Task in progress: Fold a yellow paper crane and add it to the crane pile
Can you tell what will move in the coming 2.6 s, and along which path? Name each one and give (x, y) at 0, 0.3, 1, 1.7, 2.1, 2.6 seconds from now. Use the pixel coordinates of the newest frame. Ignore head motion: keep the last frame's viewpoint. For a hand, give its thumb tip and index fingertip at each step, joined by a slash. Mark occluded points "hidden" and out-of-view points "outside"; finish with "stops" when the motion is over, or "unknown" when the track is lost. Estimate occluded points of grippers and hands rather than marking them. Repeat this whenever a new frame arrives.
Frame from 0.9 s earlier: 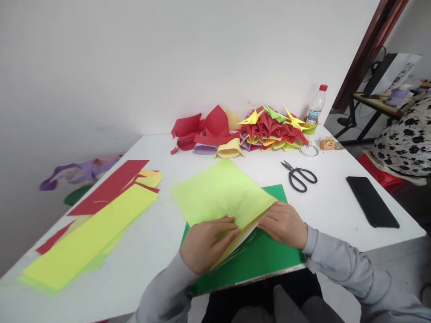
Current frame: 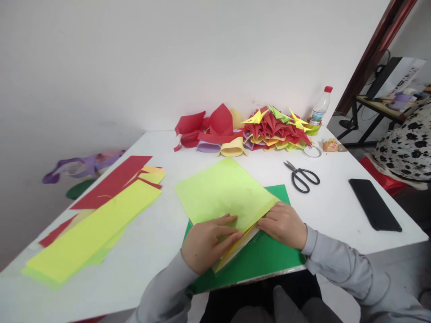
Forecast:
right hand: (257, 223)/(261, 226) (256, 224)/(264, 230) (254, 232)/(260, 236) (254, 227)/(265, 232) (251, 229)/(257, 232) (249, 235)/(248, 233)

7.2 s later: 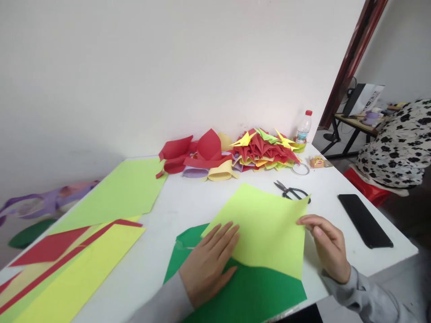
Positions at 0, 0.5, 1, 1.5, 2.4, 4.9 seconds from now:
yellow-green square paper sheet: (261, 229) (233, 236) (238, 245) (240, 240) (233, 243) (216, 217)
black scissors: (291, 191) (290, 194) (304, 184) stops
left hand: (230, 260)/(241, 237) (207, 272)/(224, 264) (233, 282)/(243, 278) (223, 268)/(232, 256) (181, 249)/(177, 230) unknown
right hand: (313, 228)/(302, 225) (299, 202)/(298, 198) (307, 196)/(304, 192) (289, 233)/(289, 242) (277, 213)/(283, 223) (293, 194)/(287, 186)

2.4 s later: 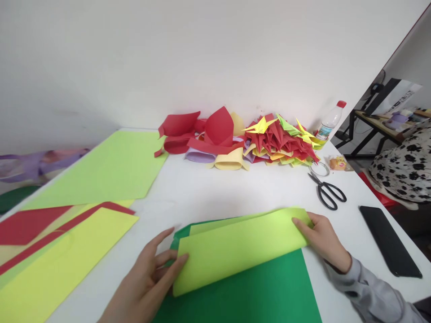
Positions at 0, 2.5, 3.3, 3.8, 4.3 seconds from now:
yellow-green square paper sheet: (242, 249) (230, 224) (244, 204) (245, 222) (243, 231)
right hand: (294, 219)/(297, 230) (329, 209)/(321, 197) (295, 205)/(295, 208) (294, 205)/(305, 217) (294, 210)/(304, 220)

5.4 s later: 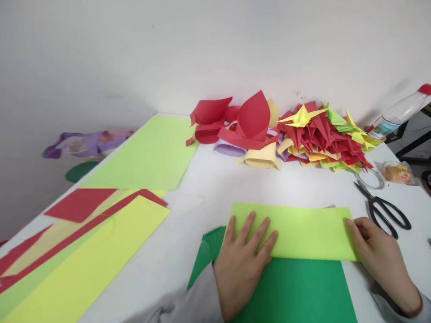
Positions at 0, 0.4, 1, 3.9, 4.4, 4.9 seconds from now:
yellow-green square paper sheet: (291, 232) (291, 234) (291, 235) (274, 229) (274, 228) (277, 226)
right hand: (346, 223)/(350, 232) (343, 224)/(348, 234) (344, 226)/(350, 236) (340, 228)/(338, 234) (341, 228)/(339, 233) (341, 225)/(336, 220)

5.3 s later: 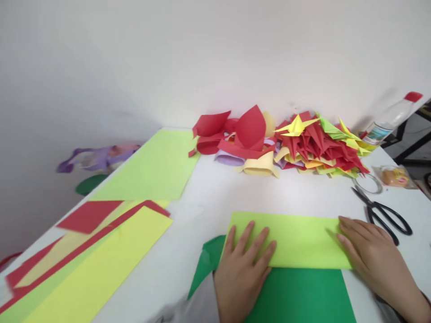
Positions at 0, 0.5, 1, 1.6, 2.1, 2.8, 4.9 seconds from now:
left hand: (267, 262)/(275, 245) (269, 264)/(277, 244) (267, 263)/(277, 244) (266, 266)/(277, 246) (266, 266)/(277, 245) (267, 265)/(275, 245) (276, 283)/(270, 235)

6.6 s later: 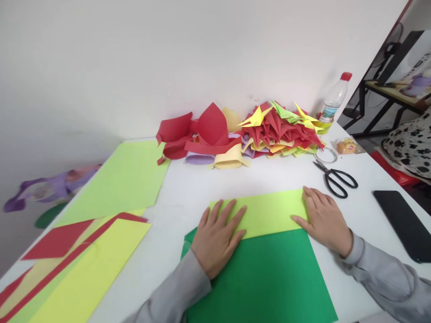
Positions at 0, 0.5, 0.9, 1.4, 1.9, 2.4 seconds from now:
left hand: (242, 230)/(245, 208) (244, 230)/(244, 206) (256, 220)/(244, 209) (270, 227)/(243, 200) (269, 227)/(243, 200) (228, 232)/(223, 209)
right hand: (292, 216)/(302, 194) (293, 217)/(301, 193) (292, 216)/(300, 193) (282, 220)/(299, 194) (277, 224)/(299, 193) (299, 220)/(301, 192)

